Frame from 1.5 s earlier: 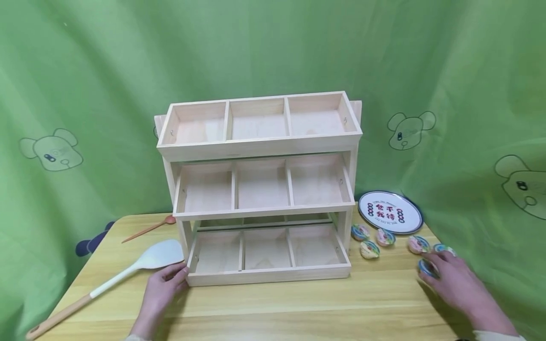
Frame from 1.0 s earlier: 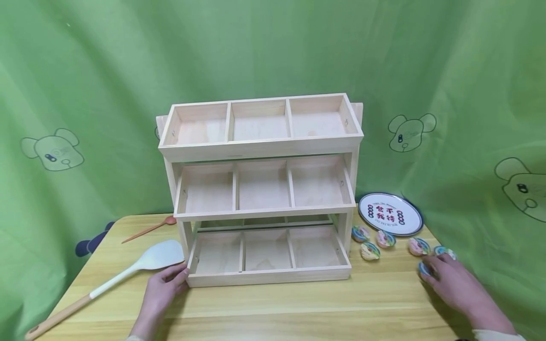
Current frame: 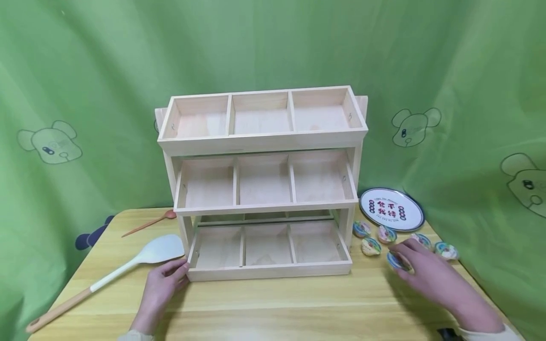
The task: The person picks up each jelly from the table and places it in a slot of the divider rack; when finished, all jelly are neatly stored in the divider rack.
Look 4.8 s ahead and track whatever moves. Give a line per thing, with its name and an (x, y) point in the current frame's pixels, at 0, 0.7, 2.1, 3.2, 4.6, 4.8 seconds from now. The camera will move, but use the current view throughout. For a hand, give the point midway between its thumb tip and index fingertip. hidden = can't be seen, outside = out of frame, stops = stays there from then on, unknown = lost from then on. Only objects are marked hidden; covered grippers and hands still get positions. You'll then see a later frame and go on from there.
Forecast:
small colorful jelly cup: (397, 260) (364, 251) (310, 241) (269, 239) (223, 244) (216, 246)
right hand: (401, 257) (369, 248) (317, 240) (276, 240) (234, 245) (228, 247)

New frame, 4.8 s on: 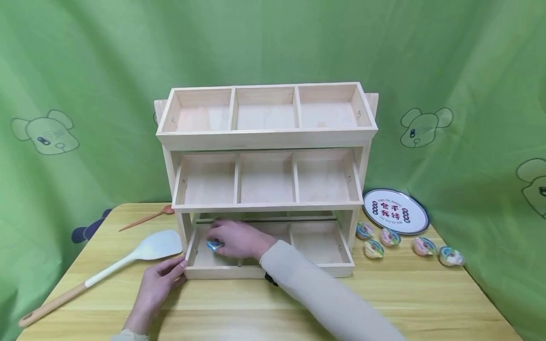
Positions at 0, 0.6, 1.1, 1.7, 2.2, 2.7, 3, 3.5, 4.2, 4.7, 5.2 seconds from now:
small colorful jelly cup: (215, 244) (207, 243) stops
right hand: (228, 246) (217, 242) (217, 243) (218, 244) (224, 248) (239, 247) (244, 250) (258, 251) (275, 252) (287, 253) (298, 253)

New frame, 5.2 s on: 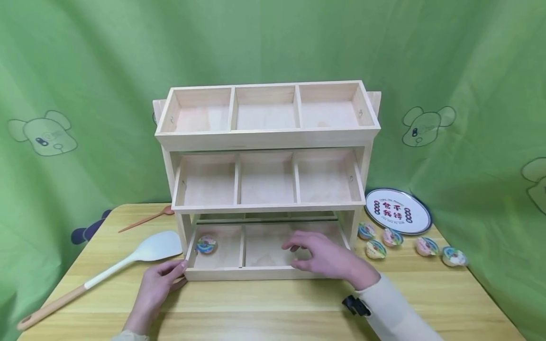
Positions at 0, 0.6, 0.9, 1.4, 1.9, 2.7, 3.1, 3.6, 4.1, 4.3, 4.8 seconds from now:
small colorful jelly cup: (376, 249) (376, 249) (376, 249) (376, 249) (376, 249) (376, 249) (376, 250) (377, 251) (379, 254) (377, 254) (367, 256)
right hand: (300, 255) (321, 253) (333, 254) (355, 253) (375, 252) (382, 250) (380, 249) (381, 250) (383, 253) (381, 252) (372, 253)

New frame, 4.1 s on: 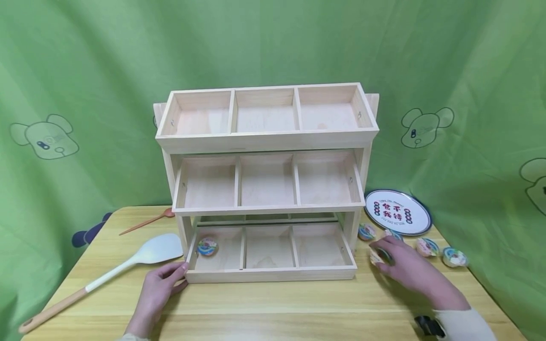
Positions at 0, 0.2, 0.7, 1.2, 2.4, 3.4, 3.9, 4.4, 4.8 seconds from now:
small colorful jelly cup: (379, 255) (376, 255) (367, 256) (351, 257) (317, 257) (284, 254) (258, 255) (236, 252) (227, 252)
right hand: (383, 254) (381, 252) (372, 254) (356, 255) (320, 257) (287, 254) (264, 257) (242, 255) (234, 255)

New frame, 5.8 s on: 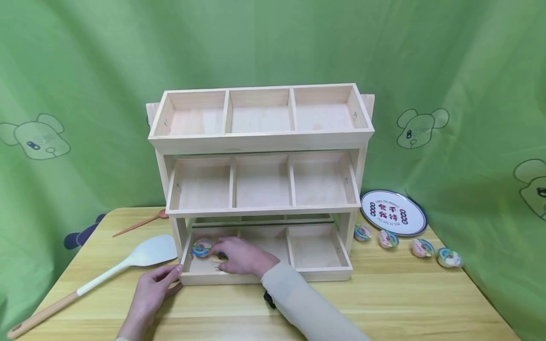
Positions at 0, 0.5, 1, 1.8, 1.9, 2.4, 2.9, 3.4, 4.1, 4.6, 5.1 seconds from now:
right hand: (227, 260) (241, 255) (254, 258) (283, 257) (287, 257) (301, 255) (321, 254) (349, 251) (395, 250) (433, 247) (449, 254)

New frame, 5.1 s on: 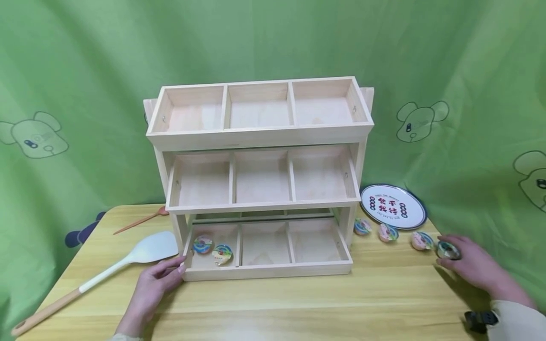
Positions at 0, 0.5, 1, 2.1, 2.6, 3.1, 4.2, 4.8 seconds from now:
small colorful jelly cup: (448, 250) (448, 250) (451, 255) (421, 265) (405, 262) (388, 262) (354, 253) (331, 249)
right hand: (448, 247) (452, 247) (456, 251) (422, 262) (406, 263) (390, 264) (357, 254) (335, 250)

